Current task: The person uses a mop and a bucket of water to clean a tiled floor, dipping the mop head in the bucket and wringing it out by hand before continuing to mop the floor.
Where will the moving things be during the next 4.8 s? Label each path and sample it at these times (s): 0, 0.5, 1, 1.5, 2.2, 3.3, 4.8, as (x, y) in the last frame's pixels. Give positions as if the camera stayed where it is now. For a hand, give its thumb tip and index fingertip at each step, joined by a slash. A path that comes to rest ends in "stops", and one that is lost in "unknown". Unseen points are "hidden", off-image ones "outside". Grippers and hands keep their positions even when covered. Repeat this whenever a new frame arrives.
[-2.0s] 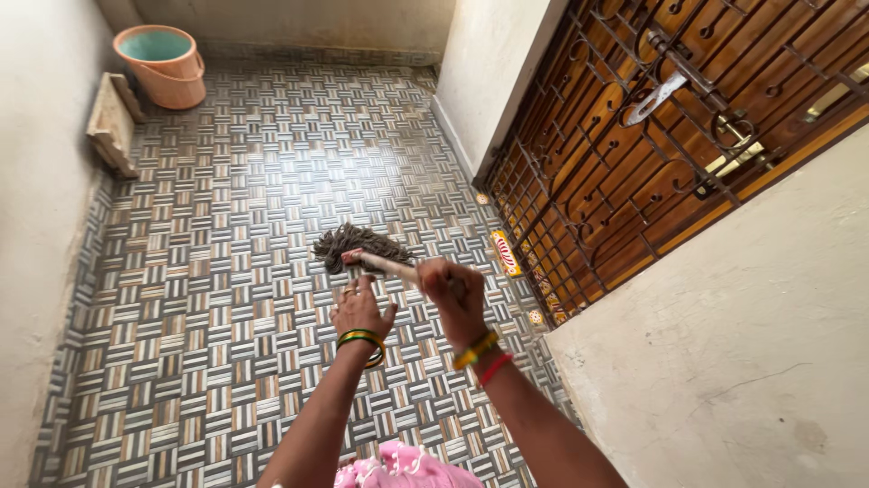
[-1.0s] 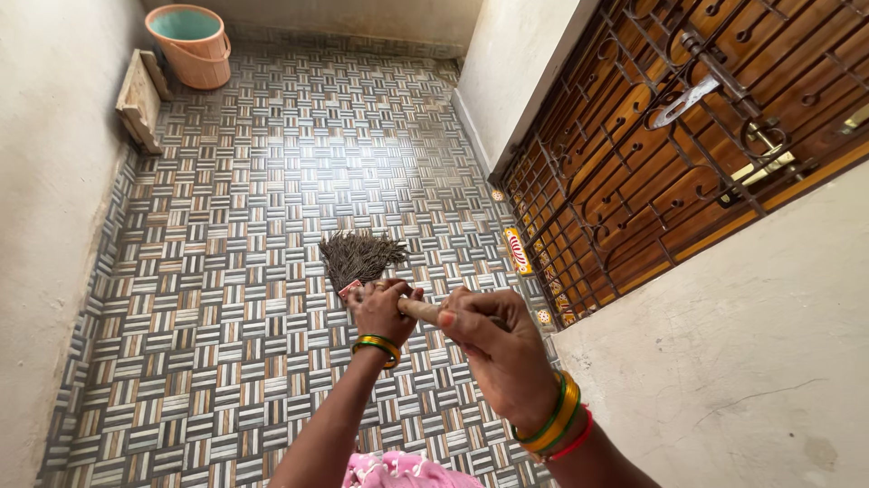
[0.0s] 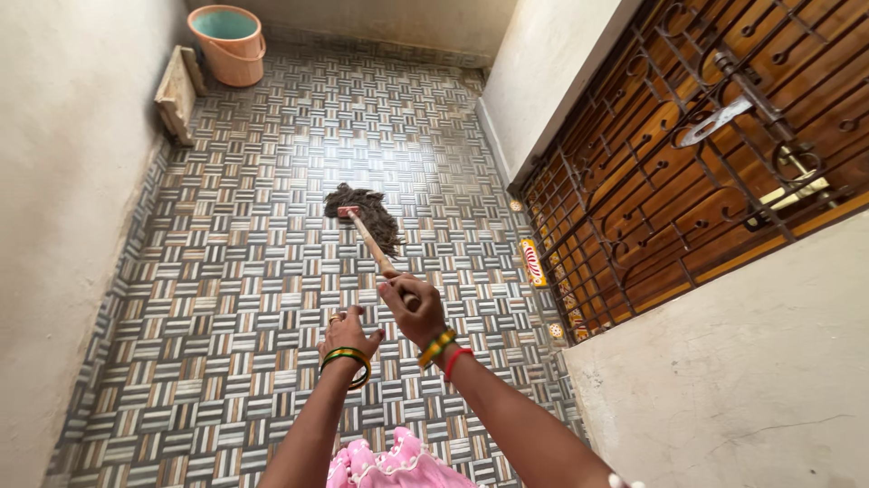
string mop with wooden handle: (361, 228) (353, 268) (346, 263) (312, 248) (283, 239) (252, 233) (199, 227)
left hand: (385, 334)/(361, 309) (400, 301)/(382, 282) (408, 298)/(395, 291) (341, 308)/(334, 286) (336, 331)/(322, 281) (315, 341)/(290, 291) (275, 349)/(241, 307)
right hand: (384, 288)/(387, 300) (386, 347)/(388, 352) (389, 320)/(406, 339) (311, 353)/(320, 351) (306, 334)/(321, 329) (293, 336)/(299, 320) (235, 306)/(251, 302)

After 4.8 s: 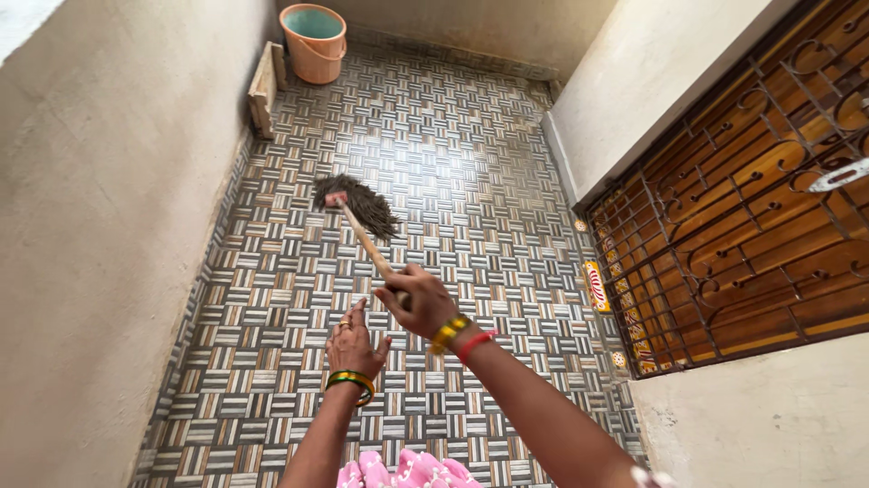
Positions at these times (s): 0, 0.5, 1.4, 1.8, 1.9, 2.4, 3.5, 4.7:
string mop with wooden handle: (350, 218) (341, 234) (346, 215) (355, 184) (352, 187) (362, 218) (378, 110) (407, 103)
left hand: (390, 340)/(361, 297) (388, 339)/(357, 300) (349, 359)/(313, 325) (334, 369)/(303, 337) (347, 359)/(320, 329) (406, 310)/(393, 265) (393, 212)/(363, 184) (420, 219)/(395, 190)
right hand: (377, 297)/(388, 294) (395, 364)/(407, 358) (323, 301)/(338, 302) (373, 259)/(382, 261) (373, 276)/(385, 279) (392, 310)/(396, 299) (382, 175)/(394, 186) (425, 184)/(428, 188)

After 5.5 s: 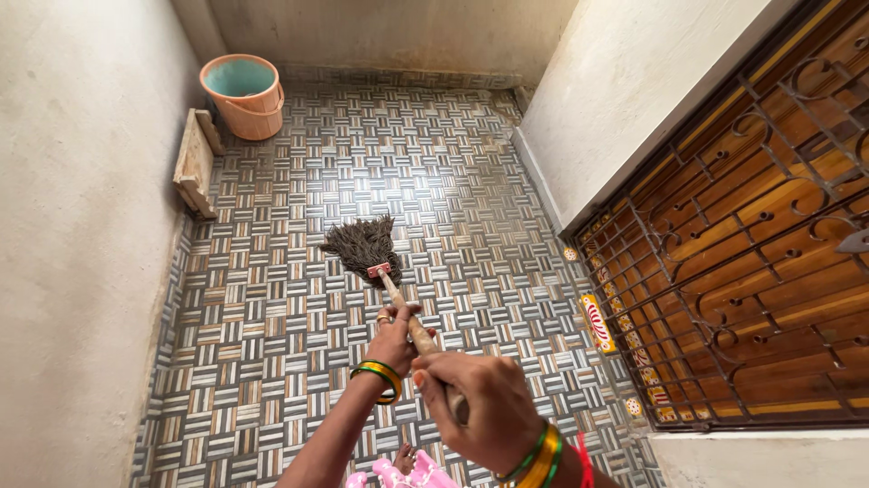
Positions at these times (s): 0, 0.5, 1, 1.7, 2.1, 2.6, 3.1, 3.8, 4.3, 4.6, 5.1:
string mop with wooden handle: (386, 279) (388, 234) (392, 200) (422, 303) (436, 484) (437, 454) (462, 391) outside outside (540, 397) (568, 473)
left hand: (434, 336)/(422, 304) (394, 337)/(362, 300) (389, 334)/(356, 302) (426, 387)/(400, 350) (460, 456)/(422, 400) (480, 465)/(433, 413) (475, 480)/(432, 432) outside/(530, 465) outside/(479, 447) outside/(483, 459) outside/(511, 451)
right hand: (419, 374)/(423, 375) (392, 319)/(400, 328) (398, 249)/(406, 262) (457, 371)/(457, 375) outside outside outside outside outside outside outside

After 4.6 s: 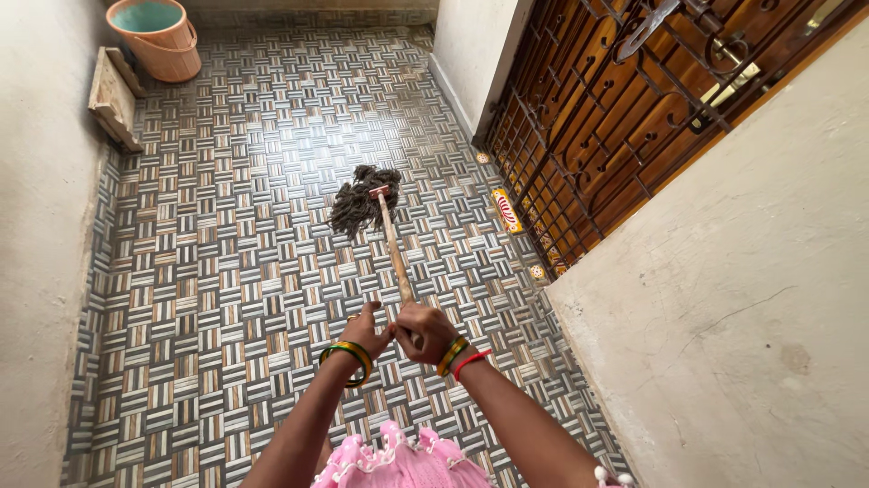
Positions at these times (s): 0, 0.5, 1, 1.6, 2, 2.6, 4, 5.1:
string mop with wooden handle: (384, 211) (405, 257) (418, 265) (439, 205) (440, 230) (447, 238) (482, 247) (509, 231)
left hand: (395, 328)/(377, 303) (411, 306)/(396, 289) (441, 324)/(416, 293) (430, 330)/(398, 295) (429, 301)/(413, 278) (430, 308)/(426, 281) (475, 295)/(460, 278) (507, 310)/(505, 266)
right hand: (394, 326)/(399, 332) (377, 327)/(380, 333) (395, 374)/(428, 396) (428, 304)/(436, 313) (413, 295)/(422, 306) (419, 324)/(443, 343) (437, 310)/(445, 312) (527, 298)/(528, 302)

